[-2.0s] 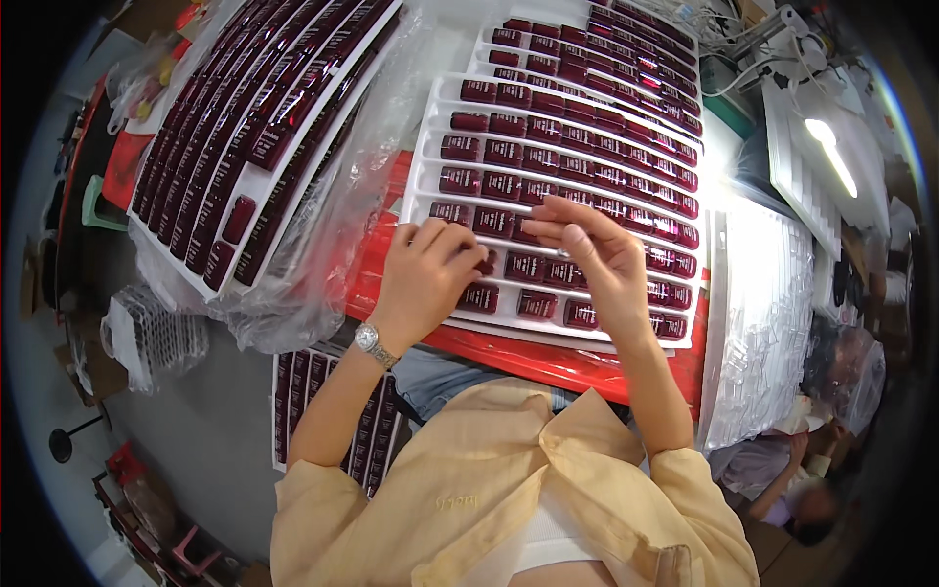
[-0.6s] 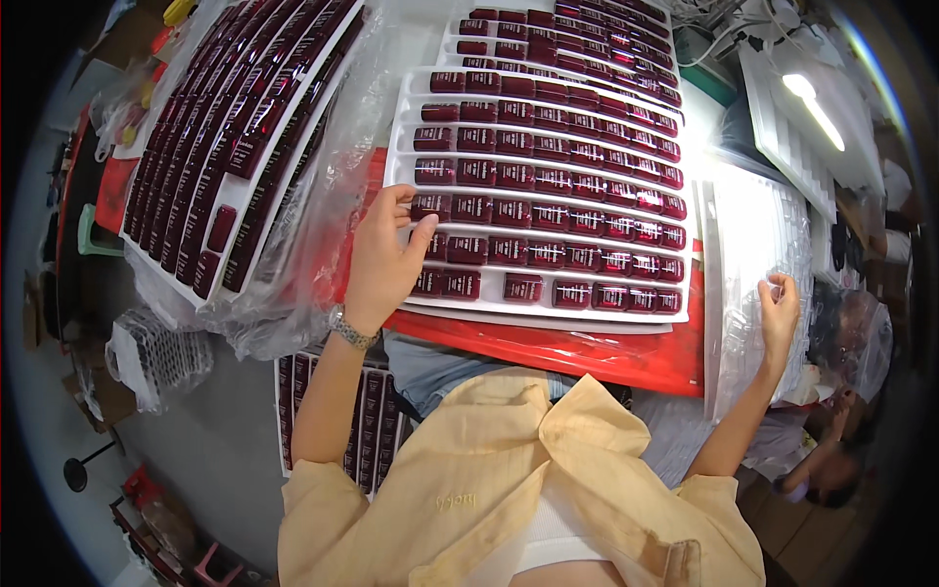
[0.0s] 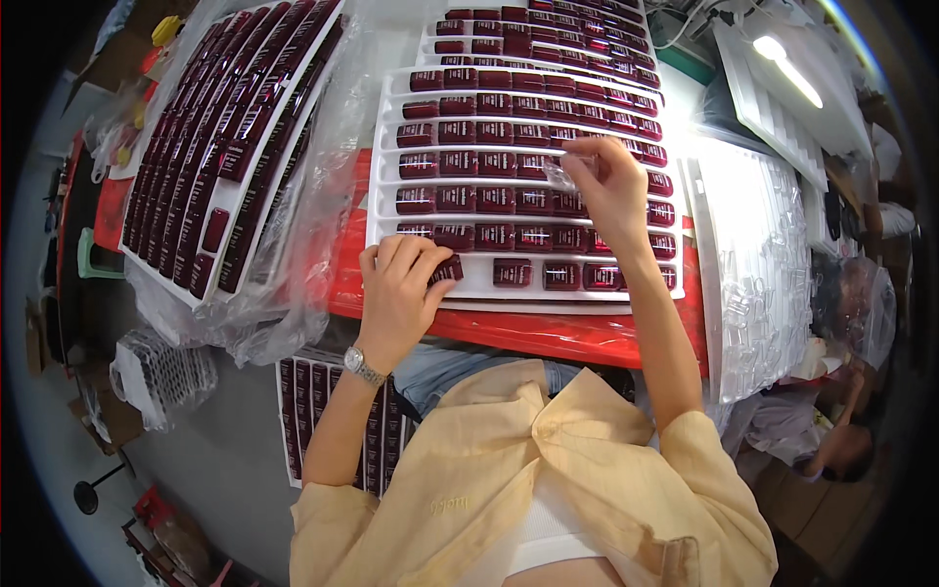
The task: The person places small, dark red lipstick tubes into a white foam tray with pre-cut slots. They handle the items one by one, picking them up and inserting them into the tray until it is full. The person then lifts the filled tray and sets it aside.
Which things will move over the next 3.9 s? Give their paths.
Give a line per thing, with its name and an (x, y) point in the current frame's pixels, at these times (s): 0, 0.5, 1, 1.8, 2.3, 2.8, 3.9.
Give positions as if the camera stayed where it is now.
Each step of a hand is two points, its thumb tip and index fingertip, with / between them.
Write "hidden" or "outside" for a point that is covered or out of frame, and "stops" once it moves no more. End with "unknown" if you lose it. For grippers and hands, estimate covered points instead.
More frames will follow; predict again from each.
dark red lipstick tube: (445, 269) (465, 291) (486, 277) stops
dark red lipstick tube: (402, 273) (402, 273) (407, 275) (444, 276) stops
dark red lipstick tube: (214, 230) (214, 230) (214, 230) (214, 230) (296, 241) (380, 275) hidden
left hand: (448, 285)/(446, 255) (469, 308)/(460, 271) (419, 292)/(414, 252) (426, 282)/(419, 258) (310, 260)/(280, 228) (393, 294)/(386, 259) (123, 227)/(114, 246)
right hand: (568, 166)/(570, 156) (475, 309)/(482, 219) (550, 167)/(547, 158) (599, 200)/(596, 173) (530, 222)/(523, 211) (649, 184)/(643, 170) (310, 6)/(330, 16)

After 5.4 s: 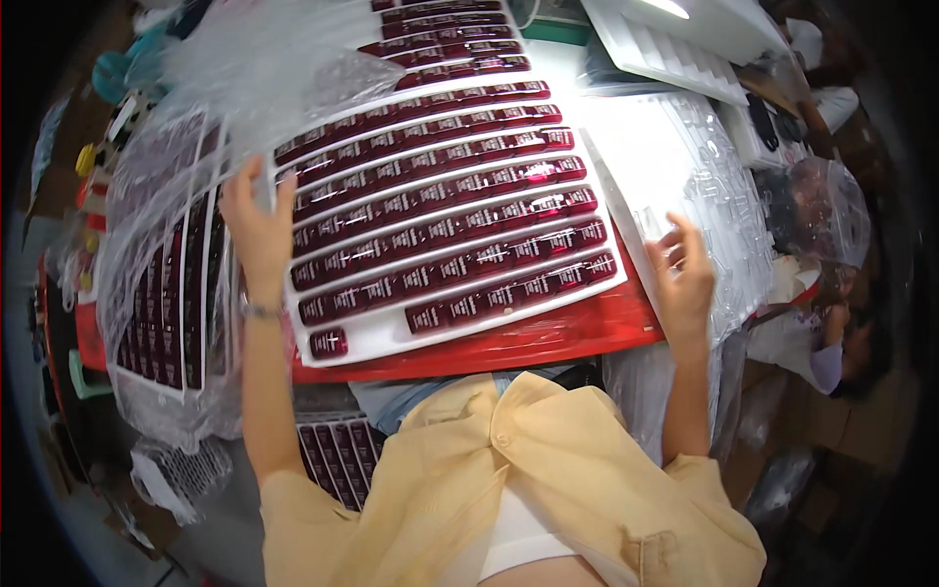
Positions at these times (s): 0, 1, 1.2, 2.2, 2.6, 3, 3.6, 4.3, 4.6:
bunch of dark red lipstick tubes: hidden (582, 133) (576, 166) (553, 117) (206, 88) (529, 98) (548, 134) (555, 142) (297, 63)
left hand: (296, 179)/(268, 161) (586, 149)/(582, 122) (597, 181)/(592, 137) (562, 113)/(561, 95) (223, 78)/(214, 79) (551, 106)/(550, 92) (550, 139)/(548, 117) (577, 172)/(573, 133) (312, 61)/(301, 59)
right hand: (641, 242)/(663, 219) (639, 123)/(633, 124) (599, 142)/(600, 131) (683, 99)/(683, 97) (679, 137)/(683, 123) (679, 106)/(678, 108) (688, 175)/(692, 156) (601, 150)/(585, 103) (631, 116)/(616, 108)

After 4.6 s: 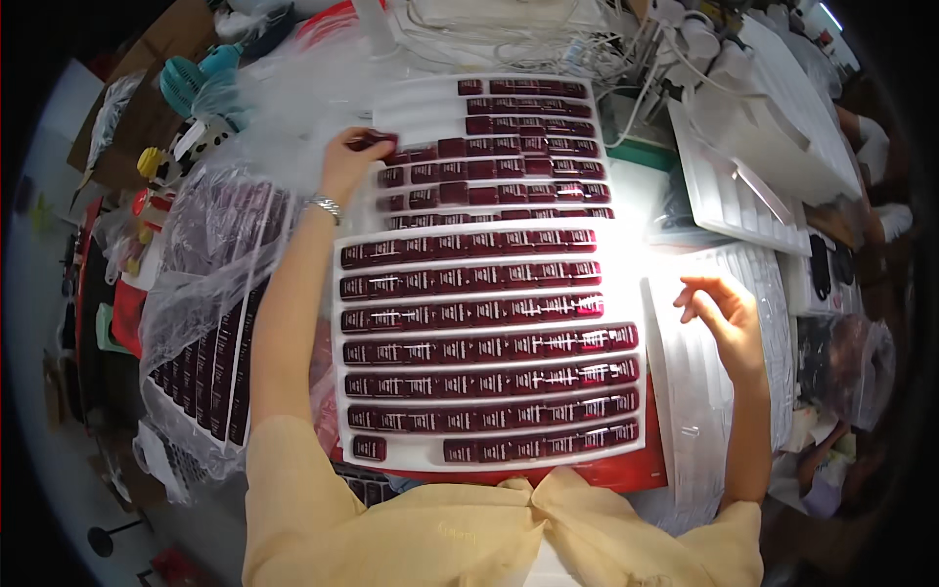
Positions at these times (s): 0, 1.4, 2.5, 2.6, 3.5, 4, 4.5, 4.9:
bunch of dark red lipstick tubes: (374, 142) (456, 91) hidden hidden hidden hidden hidden hidden
bunch of dark red lipstick tubes: hidden hidden (629, 328) (629, 331) (625, 367) (628, 406) (630, 417) (624, 401)
left hand: (389, 146)/(378, 137) (454, 78)/(426, 75) (624, 340)/(629, 315) (626, 342)/(634, 311) (616, 369)/(624, 349) (636, 412)/(643, 384) (632, 408)/(663, 380) (613, 407)/(630, 387)
right hand: (691, 296)/(680, 282) (662, 329)/(655, 324) (765, 344)/(772, 336) (766, 342)/(774, 335) (724, 357)/(735, 338) (670, 394)/(668, 390) (663, 400)/(673, 393) (684, 393)/(701, 370)

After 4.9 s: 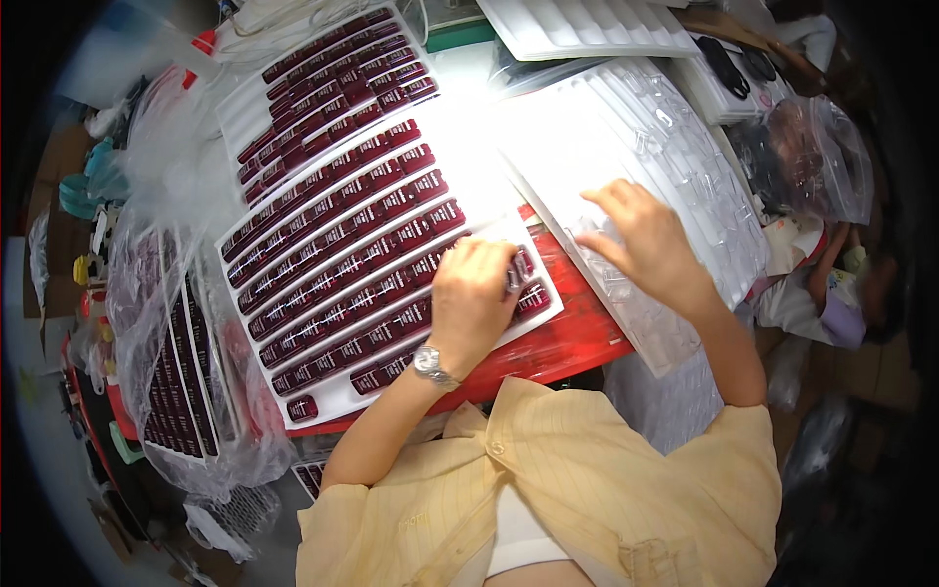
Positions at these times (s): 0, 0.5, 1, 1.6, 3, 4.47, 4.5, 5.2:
bunch of dark red lipstick tubes: (518, 269) (484, 254) (435, 208) (247, 119) (270, 110) hidden hidden hidden
left hand: (513, 280)/(513, 251) (509, 263)/(490, 233) (469, 210)/(434, 184) (261, 115)/(245, 112) (266, 108)/(253, 118) (520, 322)/(516, 294) (519, 323)/(513, 296) (490, 295)/(474, 268)
right hand: (584, 233)/(591, 201) (607, 174)/(624, 162) (455, 148)/(467, 133) (532, 155)/(520, 136) (548, 166)/(543, 164) (608, 245)/(617, 257) (585, 264)/(595, 274) (575, 230)/(592, 230)

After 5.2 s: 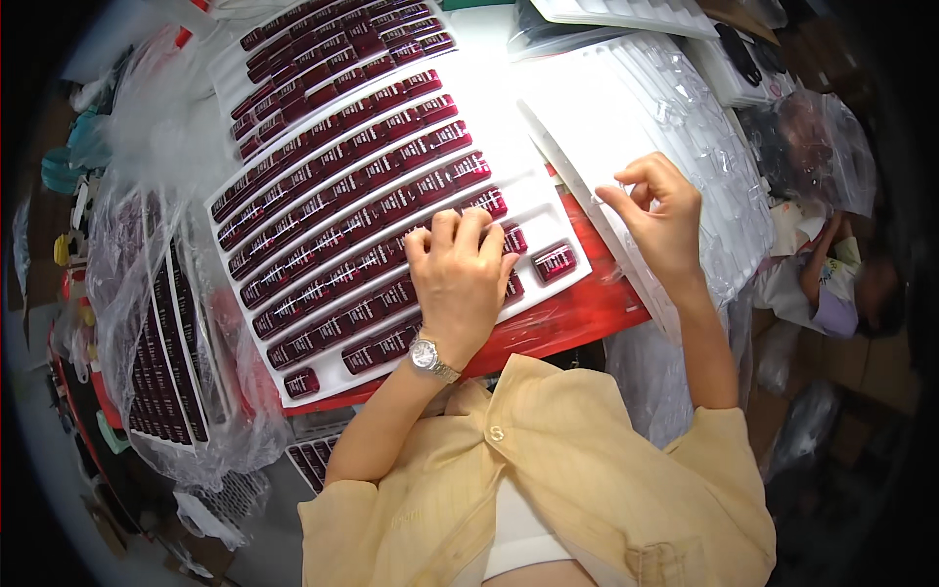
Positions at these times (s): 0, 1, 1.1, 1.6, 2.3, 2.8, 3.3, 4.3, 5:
dark red lipstick tube: (509, 242) (534, 226) stops
left hand: (509, 256)/(495, 226) (481, 216)/(467, 191) (497, 224)/(483, 198) (525, 222)/(518, 188) (543, 239)/(530, 216) (482, 189)/(467, 158) (487, 176)/(472, 154) (448, 148)/(434, 131) (478, 155)/(454, 126)
right hand: (602, 191)/(619, 192) (584, 171)/(592, 170) (548, 175)/(559, 176) (595, 175)/(588, 163) (608, 276)/(610, 254) (588, 166)/(592, 149) (635, 253)/(632, 229) (594, 293)/(598, 264) (514, 110)/(515, 122)

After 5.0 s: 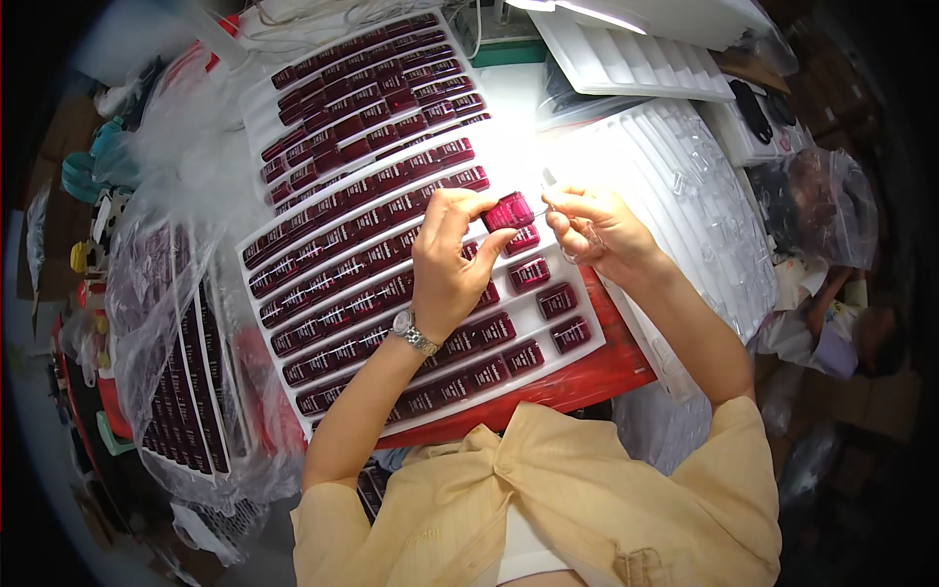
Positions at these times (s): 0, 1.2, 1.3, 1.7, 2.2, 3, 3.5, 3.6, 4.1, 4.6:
dark red lipstick tube: (472, 179) (485, 169) (496, 168) stops
dark red lipstick tube: (458, 151) (458, 151) (458, 150) (458, 145) (466, 138) (484, 142) stops
dark red lipstick tube: hidden hidden hidden hidden hidden (451, 173) (444, 156) stops
dark red lipstick tube: hidden hidden hidden hidden hidden hidden (439, 192) (444, 192) (447, 180) (469, 182)
left hand: (513, 233)/(493, 205) (492, 187)/(474, 169) (500, 186)/(482, 168) (466, 159)/(452, 138) (468, 153)/(453, 134) (452, 193)/(438, 169) (447, 195)/(432, 171) (450, 207)/(439, 184) (461, 197)/(440, 177) (469, 215)/(454, 187)
right hand: (549, 193)/(548, 203) (596, 172)/(602, 145) (676, 176)/(689, 160) (629, 132)/(626, 127) (661, 164)/(663, 143) (501, 138)/(518, 111) (679, 128)/(682, 112) (682, 120)/(686, 104) (469, 184)/(473, 163) (557, 149)/(537, 131)

